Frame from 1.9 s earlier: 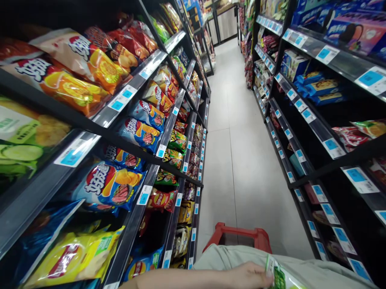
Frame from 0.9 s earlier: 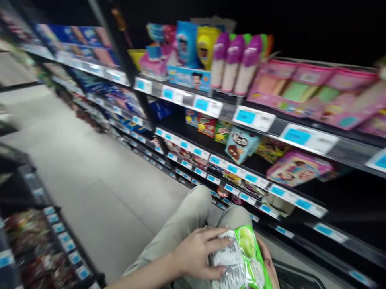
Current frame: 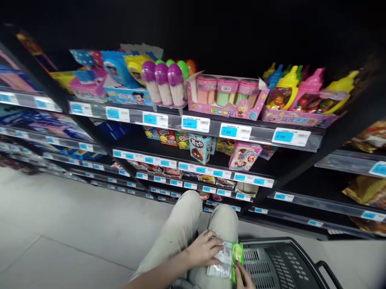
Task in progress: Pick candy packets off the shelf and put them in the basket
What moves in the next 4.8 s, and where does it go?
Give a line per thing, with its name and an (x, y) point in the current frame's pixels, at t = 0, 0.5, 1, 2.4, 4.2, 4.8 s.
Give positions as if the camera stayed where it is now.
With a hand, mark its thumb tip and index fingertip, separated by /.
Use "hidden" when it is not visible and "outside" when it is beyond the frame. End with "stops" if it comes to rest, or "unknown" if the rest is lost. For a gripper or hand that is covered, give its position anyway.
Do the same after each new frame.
green candy packet: (225, 261) (221, 256) (222, 254) (231, 245) (228, 263) (221, 246)
left hand: (219, 268)/(222, 249) (213, 252)/(218, 246) (211, 251)/(215, 243) (219, 251)/(222, 235) (215, 248)/(215, 251) (210, 247)/(210, 243)

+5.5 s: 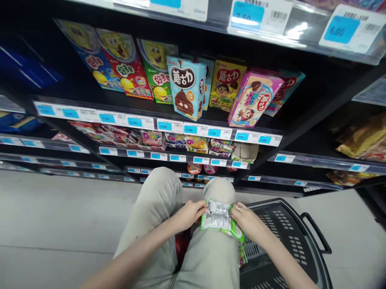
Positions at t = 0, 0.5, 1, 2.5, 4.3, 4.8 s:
green candy packet: (220, 219) (223, 223) (224, 225) (225, 231) (225, 273) (230, 239)
left hand: (207, 210)/(206, 213) (216, 218)/(221, 217) (215, 214)/(216, 216) (209, 226)/(207, 227) (207, 256)/(232, 264) (221, 256)/(227, 227)
right hand: (231, 215)/(233, 219) (236, 220)/(233, 223) (234, 217)/(236, 222) (241, 224)/(241, 219) (248, 261)/(239, 273) (249, 223)/(240, 199)

